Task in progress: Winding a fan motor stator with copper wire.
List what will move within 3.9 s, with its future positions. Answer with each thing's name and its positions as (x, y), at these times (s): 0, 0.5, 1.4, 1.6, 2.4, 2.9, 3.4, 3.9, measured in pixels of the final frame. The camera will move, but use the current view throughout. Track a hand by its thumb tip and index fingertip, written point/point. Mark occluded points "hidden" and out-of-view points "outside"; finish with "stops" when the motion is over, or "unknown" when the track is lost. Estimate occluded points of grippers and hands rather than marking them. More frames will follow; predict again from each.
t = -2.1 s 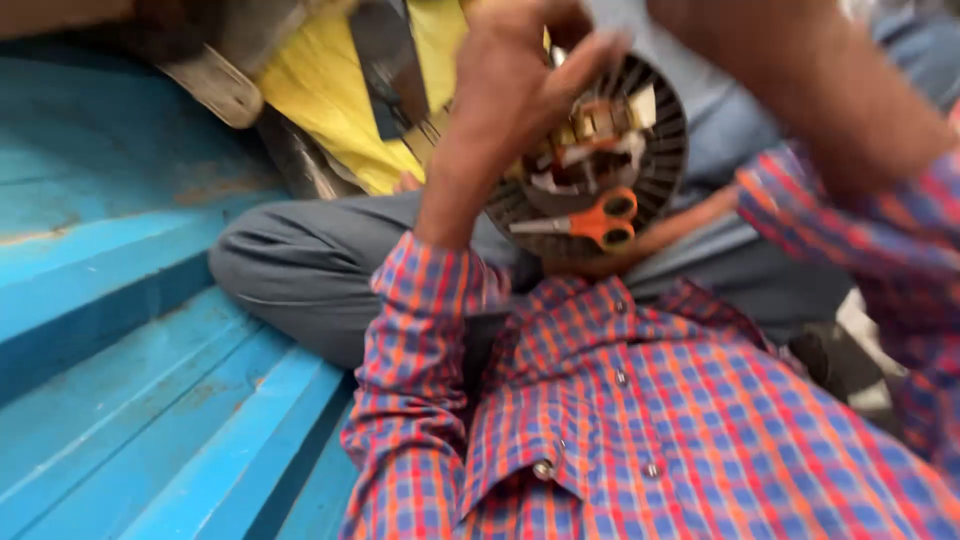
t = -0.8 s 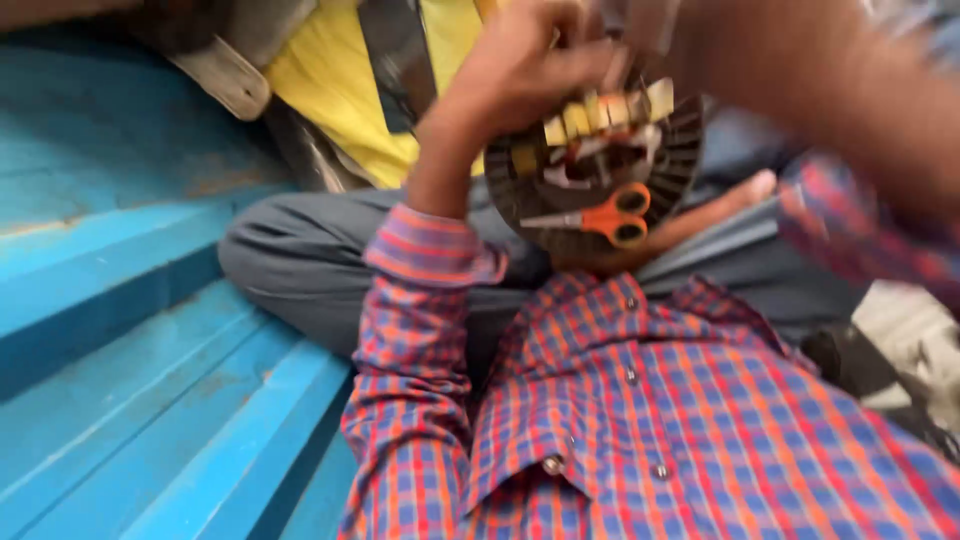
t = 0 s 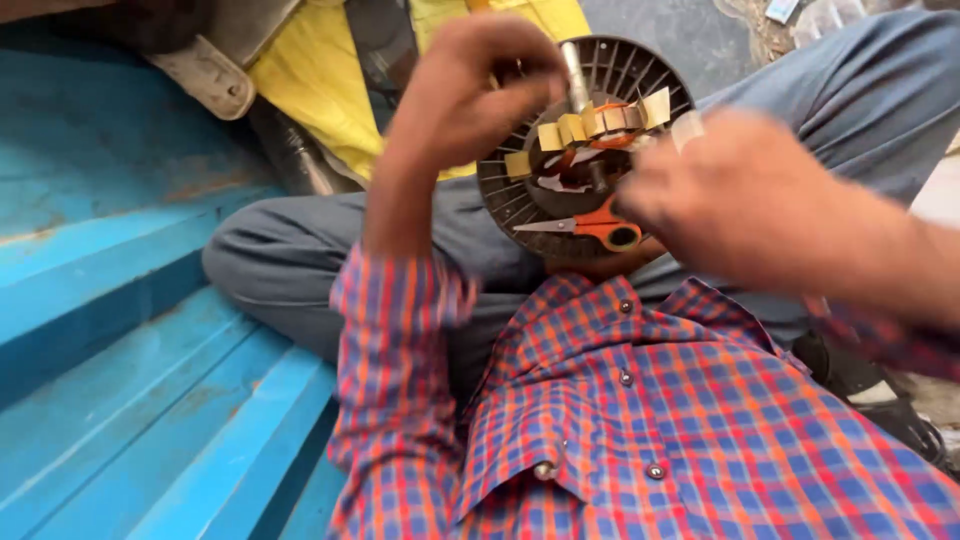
copper wire: (618, 198) (619, 191) (620, 177) (654, 119) (631, 133) (569, 10) (633, 126) hidden
fan motor stator: (591, 126) (568, 143) (576, 125) (608, 135) (596, 145) (580, 132) (593, 142) (578, 145)
left hand: (565, 93)/(569, 82) (559, 69)/(548, 68) (580, 156)/(587, 135) (599, 193)/(602, 167) (575, 211)/(600, 182) (578, 81)/(562, 74) (580, 191)/(593, 168) (574, 78)/(545, 70)

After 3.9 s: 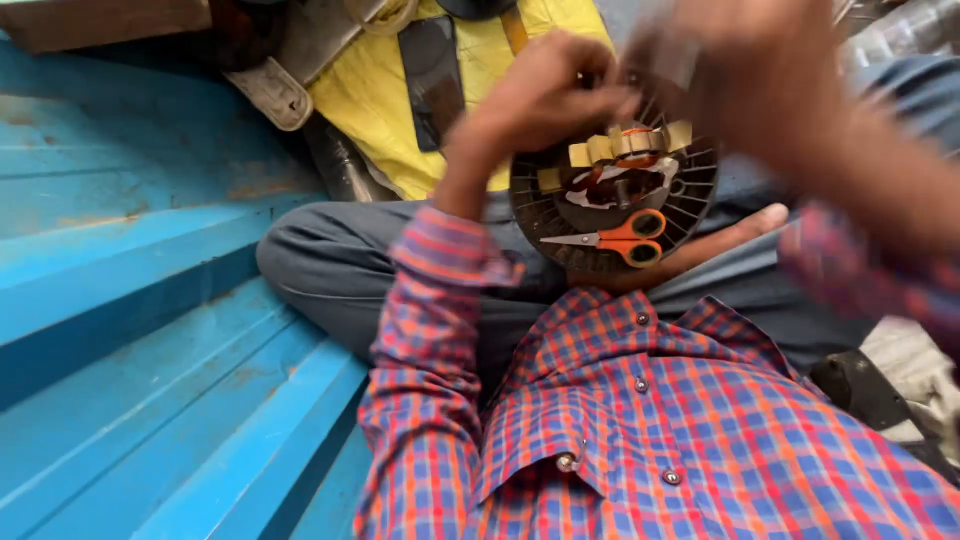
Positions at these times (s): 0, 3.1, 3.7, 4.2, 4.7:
copper wire: hidden hidden hidden (711, 139) (627, 100)
fan motor stator: (621, 147) (609, 151) (620, 147) (642, 140) (619, 142)
left hand: (623, 82)/(595, 74) (615, 91)/(603, 81) (628, 85)/(618, 65) (647, 193)/(653, 172) (613, 60)/(621, 53)
right hand: (660, 85)/(662, 74) (652, 92)/(666, 87) (652, 100)/(676, 77) (743, 136)/(731, 116) (634, 94)/(660, 88)

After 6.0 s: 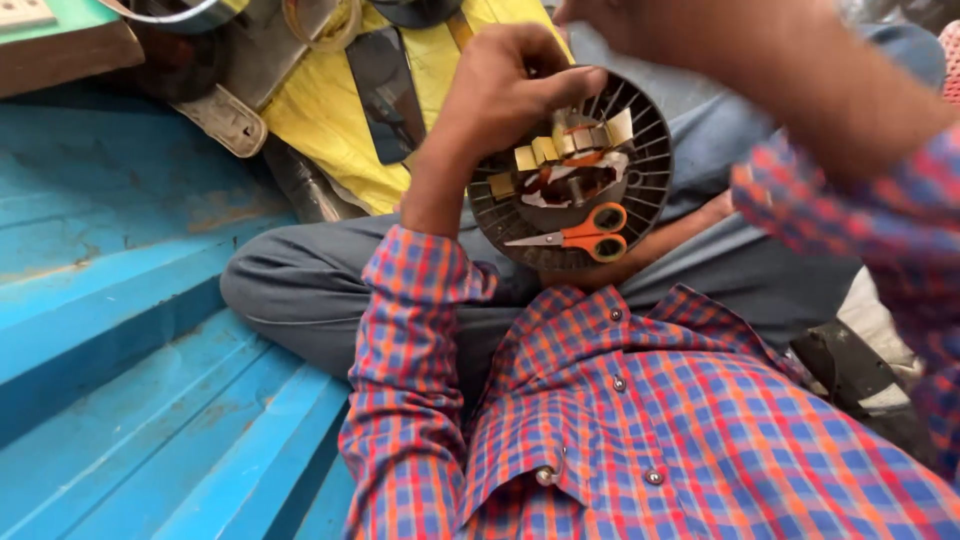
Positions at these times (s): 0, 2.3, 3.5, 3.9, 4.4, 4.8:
copper wire: hidden hidden hidden (623, 128) (596, 188) (594, 150)
left hand: (587, 74)/(564, 71) (574, 81)/(563, 66) (575, 75)/(550, 68) (594, 191)/(594, 171) (572, 118)/(566, 104) (577, 109)/(575, 103)

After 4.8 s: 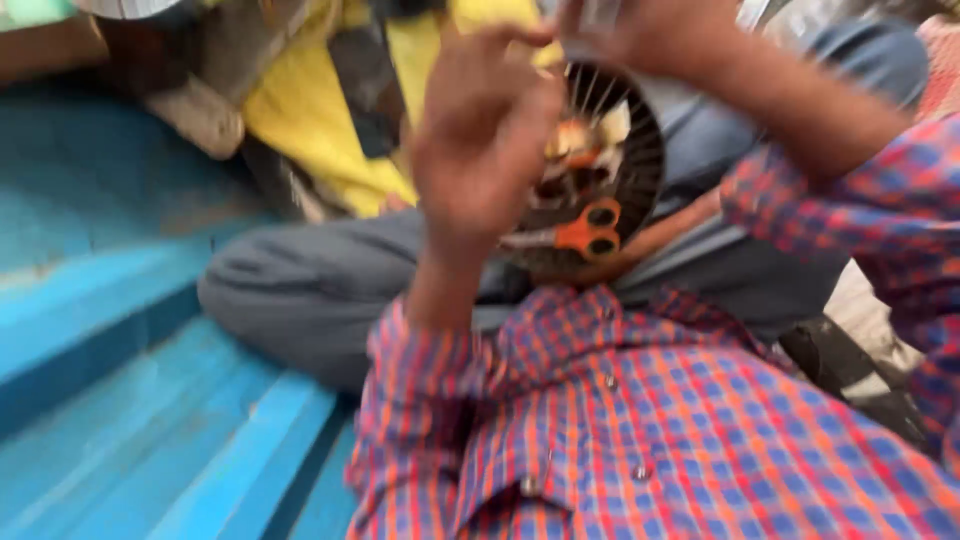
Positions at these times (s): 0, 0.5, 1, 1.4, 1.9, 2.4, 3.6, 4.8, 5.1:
copper wire: (588, 150) (585, 101) (631, 185) (624, 152) (615, 110) (585, 63) (593, 61) stops
fan motor stator: (573, 141) (561, 148) (573, 137) (568, 153) (599, 143) (599, 107) (592, 115) (560, 122) (565, 124)
left hand: (569, 109)/(567, 103) (573, 184)/(579, 166) (565, 150)/(575, 129) (560, 76)/(543, 74) (583, 195)/(588, 173) (636, 161)/(668, 99) (582, 131)/(580, 107) (478, 99)/(455, 41) (449, 152)/(449, 152)
right hand: (586, 70)/(593, 50) (606, 96)/(610, 79) (665, 169)/(653, 167) (573, 99)/(587, 77) (628, 121)/(623, 101) (591, 74)/(587, 68) (592, 60)/(599, 51) stops

